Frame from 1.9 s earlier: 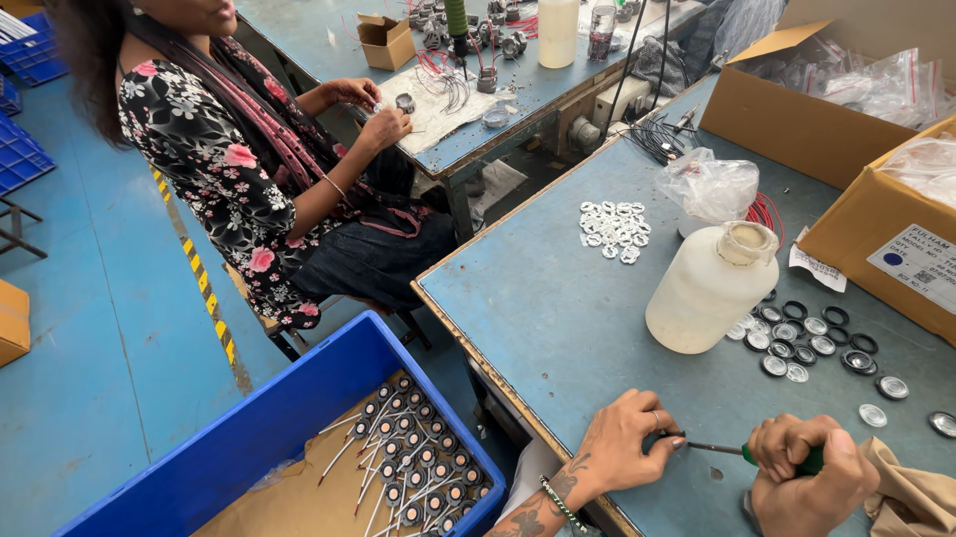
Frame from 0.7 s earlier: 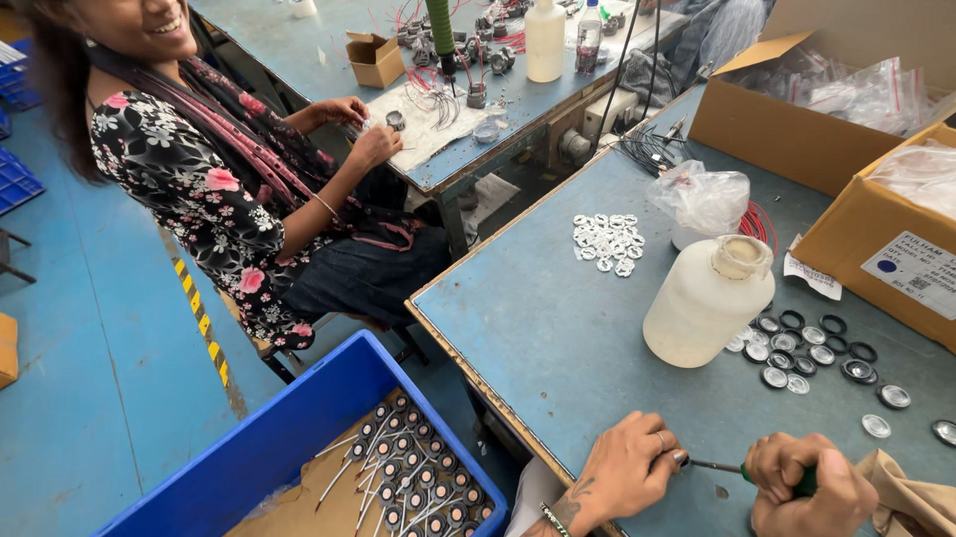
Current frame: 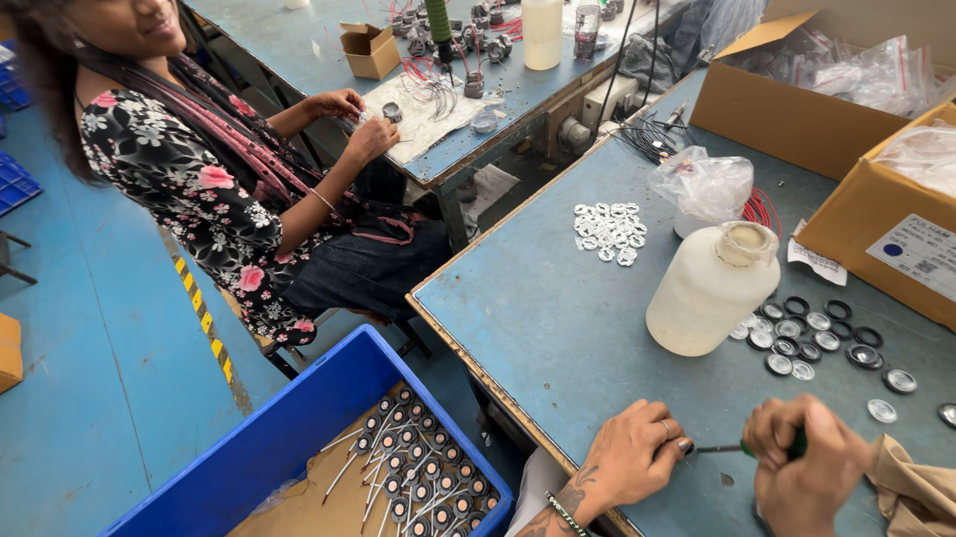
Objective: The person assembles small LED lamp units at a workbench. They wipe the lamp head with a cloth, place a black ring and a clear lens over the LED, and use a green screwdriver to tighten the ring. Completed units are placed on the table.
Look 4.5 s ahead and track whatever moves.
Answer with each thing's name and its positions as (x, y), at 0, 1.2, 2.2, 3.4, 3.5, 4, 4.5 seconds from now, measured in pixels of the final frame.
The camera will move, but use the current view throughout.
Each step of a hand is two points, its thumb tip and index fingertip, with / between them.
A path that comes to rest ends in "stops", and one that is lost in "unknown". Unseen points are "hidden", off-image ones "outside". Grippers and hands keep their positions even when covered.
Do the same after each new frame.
green-handled screwdriver: (748, 447) (775, 442) (771, 434) (780, 440) (779, 439) (762, 444) (766, 447)
black lens ring: (681, 449) (682, 453) (684, 453) (681, 449) (682, 447) (720, 450) (676, 453)
left hand: (683, 445)/(677, 450) (685, 458)/(686, 456) (692, 467)/(688, 453) (688, 459)/(681, 454) (689, 457)/(684, 454) (703, 463)/(711, 459) (676, 460)/(676, 455)
right hand: (816, 412)/(785, 451) (853, 396)/(818, 435) (847, 394)/(781, 400) (877, 411)/(830, 443) (871, 411)/(825, 445) (849, 413)/(802, 442) (849, 413)/(801, 450)

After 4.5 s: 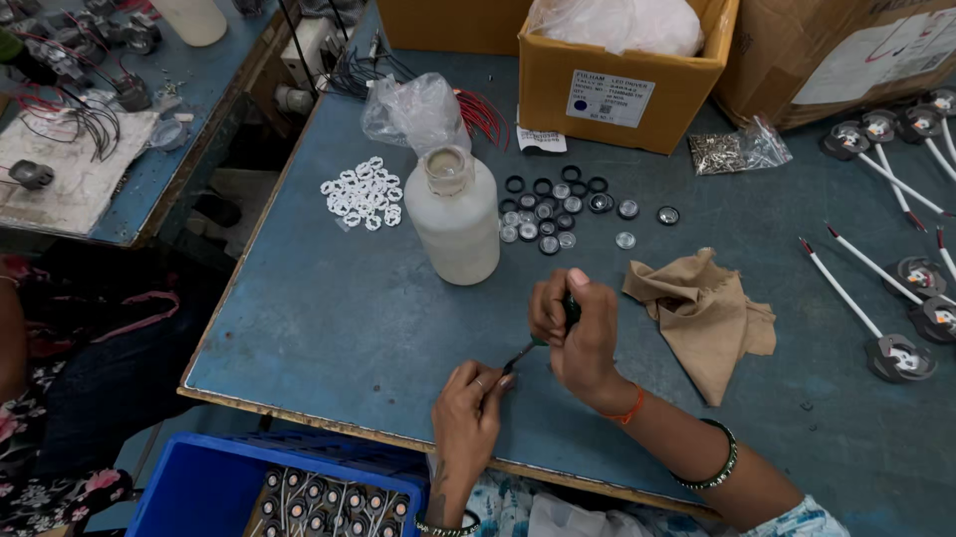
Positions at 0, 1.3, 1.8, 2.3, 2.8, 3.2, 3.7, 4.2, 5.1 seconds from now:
green-handled screwdriver: (539, 339) (539, 329) (584, 384) (587, 414) (584, 425) (579, 420) (587, 406) (580, 418) (570, 423)
black lens ring: (502, 373) (506, 373) (505, 378) (491, 381) (479, 384) (478, 385) (473, 392) (487, 374) (499, 377)
left hand: (503, 379)/(503, 374) (516, 386)/(506, 369) (512, 391)/(505, 363) (506, 384)/(496, 367) (487, 379)/(490, 370) (485, 386)/(486, 365) (490, 400)/(474, 379) (503, 386)/(493, 376) (508, 384)/(500, 382)
right hand: (576, 274)/(564, 322) (548, 285)/(538, 309) (603, 409)/(604, 385) (601, 439)/(588, 399) (586, 437)/(581, 410) (583, 435)/(580, 407) (587, 411)/(586, 386) (585, 427)/(581, 400) (579, 438)/(562, 402)

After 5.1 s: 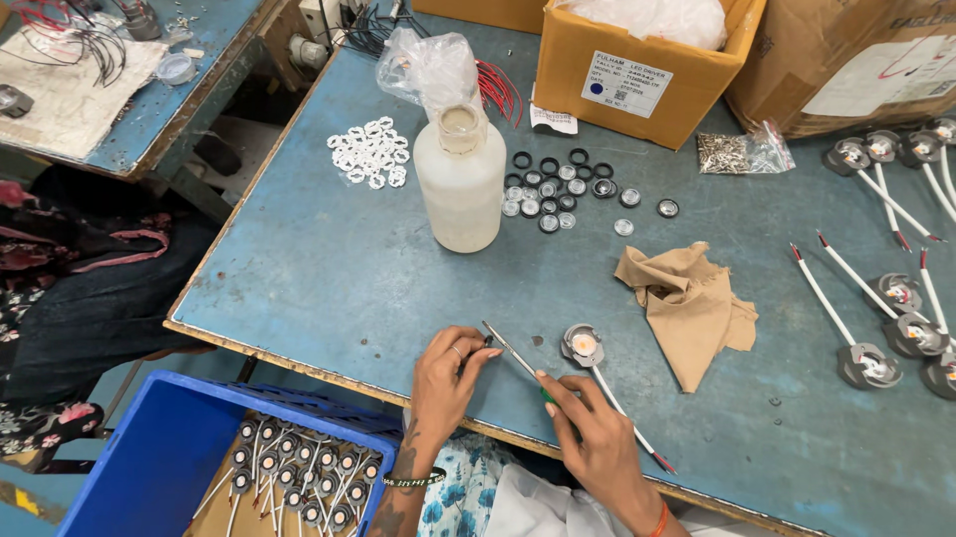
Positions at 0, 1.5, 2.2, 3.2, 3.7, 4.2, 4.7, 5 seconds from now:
green-handled screwdriver: (547, 392) (530, 395) (530, 389) (549, 391) (569, 396) (589, 399) (561, 340) (549, 332)
left hand: (492, 350)/(484, 347) (477, 335)/(478, 347) (473, 335)/(472, 350) (475, 339)/(472, 343) (494, 361)/(485, 322) (490, 363)/(493, 334) (500, 368)/(495, 337) (500, 366)/(495, 337)
right hand: (553, 407)/(542, 371) (536, 409)/(524, 375) (537, 417)/(520, 370) (554, 408)/(545, 368) (581, 416)/(590, 381) (588, 379)/(598, 386) (660, 302)/(598, 334) (631, 281)/(584, 318)

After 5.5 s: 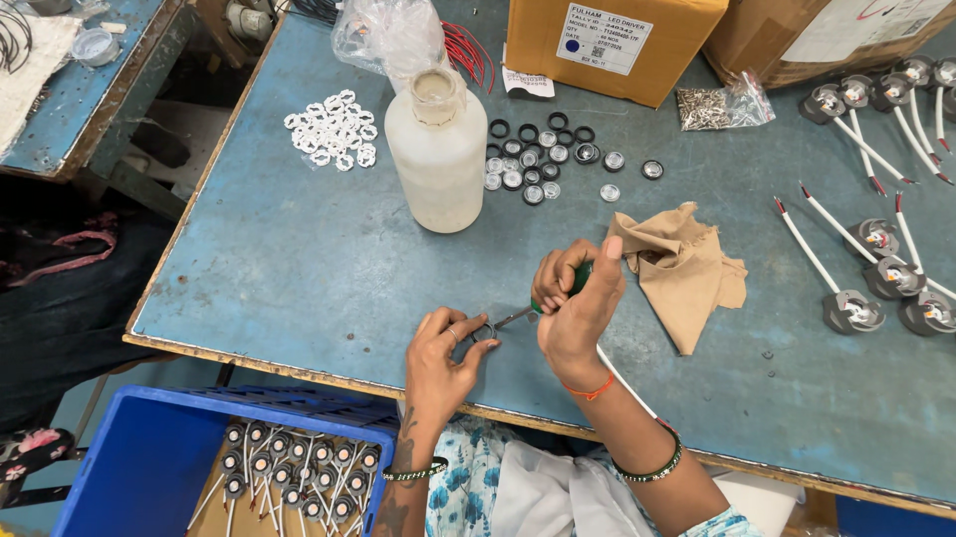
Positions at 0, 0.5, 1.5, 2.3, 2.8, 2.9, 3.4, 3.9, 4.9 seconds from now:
green-handled screwdriver: (538, 306) (533, 305) (525, 306) (543, 299) (528, 299) (527, 303) (559, 318) (556, 323) (551, 314)
left hand: (495, 342)/(483, 317) (495, 342)/(483, 317) (491, 341)/(481, 316) (493, 340)/(481, 314) (489, 342)/(481, 318) (491, 344)/(481, 319) (490, 345)/(475, 330) (493, 345)/(482, 339) (474, 333)/(472, 324)
right hand: (621, 243)/(573, 286) (614, 243)/(569, 287) (582, 246)/(546, 290) (624, 231)/(585, 278) (572, 241)/(538, 286) (566, 262)/(536, 304) (616, 287)/(583, 325) (638, 294)/(595, 331) (528, 346)/(551, 313)

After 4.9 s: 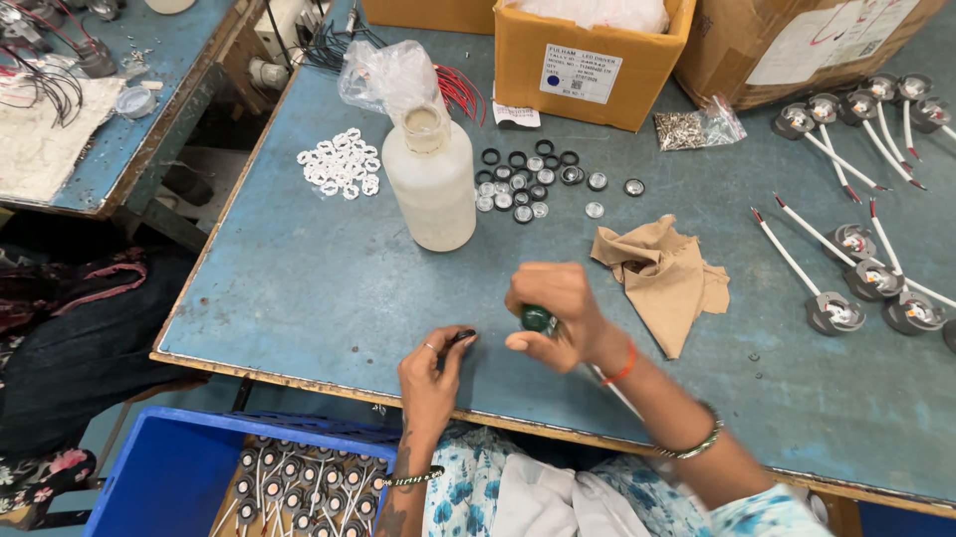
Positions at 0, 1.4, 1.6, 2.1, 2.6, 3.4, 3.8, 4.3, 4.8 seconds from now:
green-handled screwdriver: (535, 318) (594, 251) stops
black lens ring: (463, 336) (476, 356) (473, 355) (459, 345) (465, 350) (494, 329) (570, 297) (596, 301) (588, 295)
left hand: (466, 341)/(465, 332) (472, 357)/(475, 352) (468, 356)/(471, 350) (458, 348)/(461, 338) (457, 350)/(460, 344) (494, 327)/(491, 318) (570, 300)/(553, 282) (585, 364)/(556, 300) (569, 355)/(553, 302)
right hand: (505, 340)/(530, 313) (498, 352)/(484, 352) (489, 342)/(478, 343) (485, 318)/(476, 309) (479, 350)/(473, 346) (567, 317)/(556, 292) (579, 315)/(568, 283) (597, 318)/(591, 287) (590, 314)/(581, 286)

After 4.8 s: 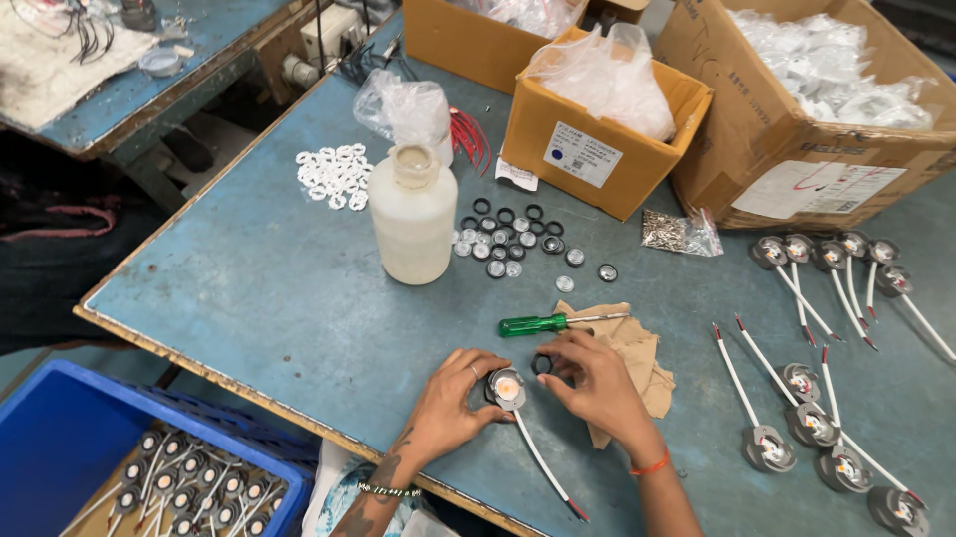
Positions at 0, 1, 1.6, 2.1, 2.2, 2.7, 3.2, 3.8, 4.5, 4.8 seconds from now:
black lens ring: (542, 364) (500, 384) (498, 384) (498, 386) (498, 387) (503, 377) (516, 365) (518, 366) (514, 383) (516, 385)
left hand: (509, 420)/(506, 362) (510, 421)/(501, 347) (508, 418)/(499, 350) (509, 420)/(500, 350) (510, 420)/(501, 351) (505, 407)/(499, 367) (507, 400)/(502, 365) (503, 404)/(504, 369) (519, 413)/(515, 361) (522, 414)/(516, 366)
right hand: (540, 384)/(538, 353) (510, 411)/(507, 384) (502, 404)/(506, 378) (507, 403)/(505, 378) (507, 403)/(502, 379) (509, 393)/(518, 371) (519, 375)/(521, 351) (521, 375)/(519, 361) (525, 406)/(515, 379) (526, 402)/(517, 379)

